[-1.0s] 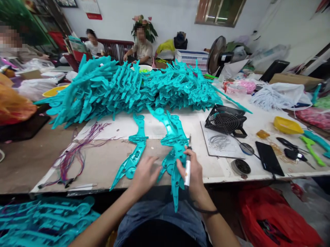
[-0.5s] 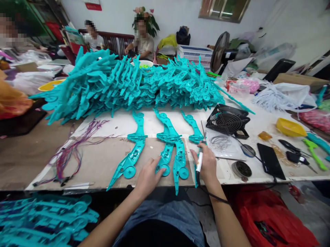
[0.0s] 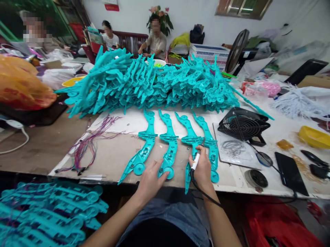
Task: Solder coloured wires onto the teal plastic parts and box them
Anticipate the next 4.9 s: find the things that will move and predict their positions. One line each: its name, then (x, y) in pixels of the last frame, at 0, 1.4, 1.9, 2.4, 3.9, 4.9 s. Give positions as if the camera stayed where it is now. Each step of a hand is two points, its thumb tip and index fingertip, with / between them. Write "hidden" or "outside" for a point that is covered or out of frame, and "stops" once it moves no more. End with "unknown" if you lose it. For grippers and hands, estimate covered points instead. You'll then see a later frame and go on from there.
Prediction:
white soldering iron: (196, 159) hidden hidden (192, 137) (142, 138) (159, 163)
teal plastic bow-shaped part: (169, 139) (163, 129) stops
teal plastic bow-shaped part: (192, 141) (185, 136) stops
red and blue wire harness: hidden (60, 147) (50, 123) (117, 95) (130, 129) (137, 134)
left hand: (167, 169)/(165, 158) (68, 143)/(72, 143) (60, 119)/(58, 123) (111, 89)/(113, 94) (133, 138)/(134, 139) (140, 146)/(138, 147)

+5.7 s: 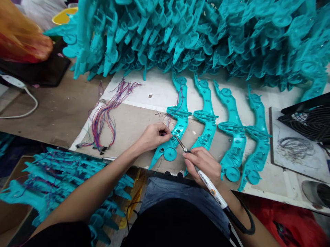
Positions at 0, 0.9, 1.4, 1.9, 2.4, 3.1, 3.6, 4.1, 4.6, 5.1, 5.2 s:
white soldering iron: (206, 180) (206, 182) (210, 180) (222, 184) (236, 199) (238, 207) (233, 214) (234, 215) (238, 208) (218, 158) (212, 150)
red and blue wire harness: (171, 121) (171, 121) (170, 120) (170, 120) (167, 127) (167, 127) (167, 127) (167, 127) (167, 127) (175, 120) (177, 121)
left hand: (171, 136)/(170, 136) (170, 136)/(170, 136) (170, 135)/(170, 136) (171, 135)/(171, 133) (153, 172)/(163, 169) (148, 175)/(152, 174) (154, 170)/(162, 171) (152, 169)/(155, 171) (139, 153)/(141, 153) (185, 130)/(179, 130) (188, 130)/(182, 125)
right hand: (188, 160)/(182, 155) (188, 160)/(184, 156) (192, 160)/(188, 155) (201, 160)/(197, 156) (211, 169)/(208, 165) (210, 173)/(207, 169) (206, 179)/(202, 175) (207, 180)/(202, 177) (210, 173)/(206, 167) (197, 142)/(196, 133) (192, 138)/(192, 125)

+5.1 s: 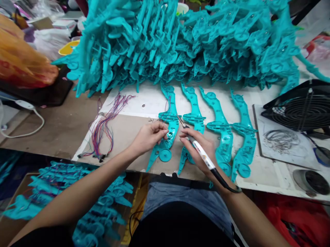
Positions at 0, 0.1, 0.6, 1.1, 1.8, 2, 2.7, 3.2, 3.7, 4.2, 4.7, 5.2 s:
white soldering iron: (201, 151) (196, 145) (191, 148) (313, 195) (306, 189) (306, 188) (318, 185) (228, 164) (213, 163) (213, 163) (214, 164) (227, 162)
red and blue wire harness: (163, 123) (164, 123) (169, 128) (171, 132) (172, 132) (169, 132) (170, 127) stops
left hand: (171, 131)/(168, 131) (173, 129)/(169, 127) (170, 138)/(167, 142) (173, 142)/(166, 141) (174, 138)/(169, 138) (169, 137)/(166, 137) (175, 138)/(171, 137) (176, 134)/(173, 136) (174, 134)/(173, 135) (174, 134)/(173, 136) (174, 134)/(173, 136) (171, 133)/(171, 136)
right hand: (183, 140)/(181, 131) (178, 136)/(177, 125) (178, 137)/(175, 128) (303, 169)/(294, 164) (293, 163)/(286, 159) (292, 162)/(285, 158) (311, 164)/(298, 162) (206, 150)/(203, 144) (192, 149)/(188, 143) (192, 149)/(188, 143) (194, 149)/(191, 142) (204, 145)/(201, 138)

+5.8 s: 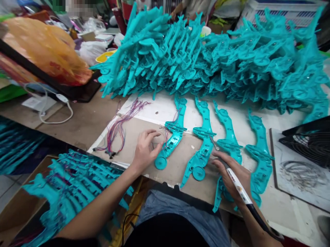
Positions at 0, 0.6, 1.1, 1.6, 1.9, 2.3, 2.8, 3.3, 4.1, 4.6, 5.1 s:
white soldering iron: (235, 180) (215, 161) (215, 161) (216, 162) (216, 163) (216, 164) (216, 164) (216, 164) (222, 168) (121, 140) (122, 146)
red and blue wire harness: hidden hidden hidden hidden hidden hidden hidden hidden (108, 135) (106, 135) (89, 116)
left hand: (161, 141)/(161, 135) (105, 130)/(104, 133) (101, 117)/(99, 122) (117, 118)/(114, 119) (114, 126)/(112, 131) (118, 140)/(114, 143) (103, 138)/(111, 136) (100, 136)/(109, 131) (108, 139)/(107, 139) (109, 140)/(107, 142) (85, 108)/(80, 113)
right hand: (215, 160)/(214, 151) (201, 155)/(201, 141) (202, 155)/(201, 141) (202, 156)/(202, 141) (202, 156)/(202, 142) (202, 155)/(201, 141) (202, 156)/(201, 142) (202, 156)/(202, 143) (201, 156)/(201, 143) (114, 137)/(111, 131) (118, 142)/(112, 138)

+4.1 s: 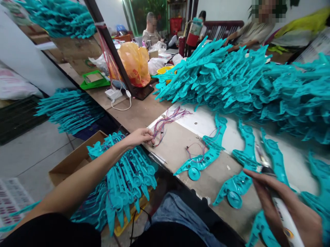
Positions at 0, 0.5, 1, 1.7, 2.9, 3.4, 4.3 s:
white soldering iron: (279, 204) (165, 142) (164, 147) outside outside (270, 180) outside
red and blue wire harness: (156, 134) (155, 133) (148, 116) (199, 72) (274, 196) (249, 169) (247, 172)
left hand: (156, 137)/(153, 137) (156, 138)/(154, 139) (148, 110)/(144, 112) (195, 55)/(202, 60) (267, 192)/(265, 185) (255, 178)/(241, 175) (245, 185)/(240, 185)
right hand: (253, 183)/(251, 171) (160, 137)/(159, 132) (162, 142)/(159, 137) (301, 214)/(308, 208) (296, 204)/(294, 193) (257, 165)/(252, 161) (289, 228)/(283, 219)

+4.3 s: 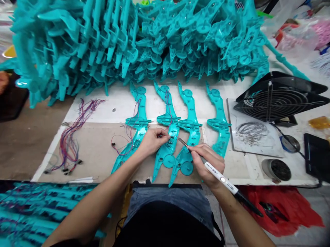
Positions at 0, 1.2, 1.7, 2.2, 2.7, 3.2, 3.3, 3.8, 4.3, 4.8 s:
white soldering iron: (216, 173) (207, 178) (205, 182) (201, 181) (210, 168) (194, 148) (187, 145) (186, 142) (212, 170) (211, 172)
left hand: (170, 136)/(169, 138) (167, 142)/(164, 143) (166, 142)/(164, 143) (167, 142)/(164, 143) (166, 142)/(164, 143) (164, 143)/(165, 143) (164, 144)/(165, 144) (170, 136)/(168, 137) stops
right hand: (193, 153)/(188, 149) (186, 161)/(180, 157) (184, 163)/(179, 159) (183, 164)/(177, 160) (187, 153)/(184, 143) (177, 137)/(175, 129) (172, 135)/(168, 127) (173, 132)/(169, 125) (192, 152)/(187, 149) (190, 153)/(186, 148)

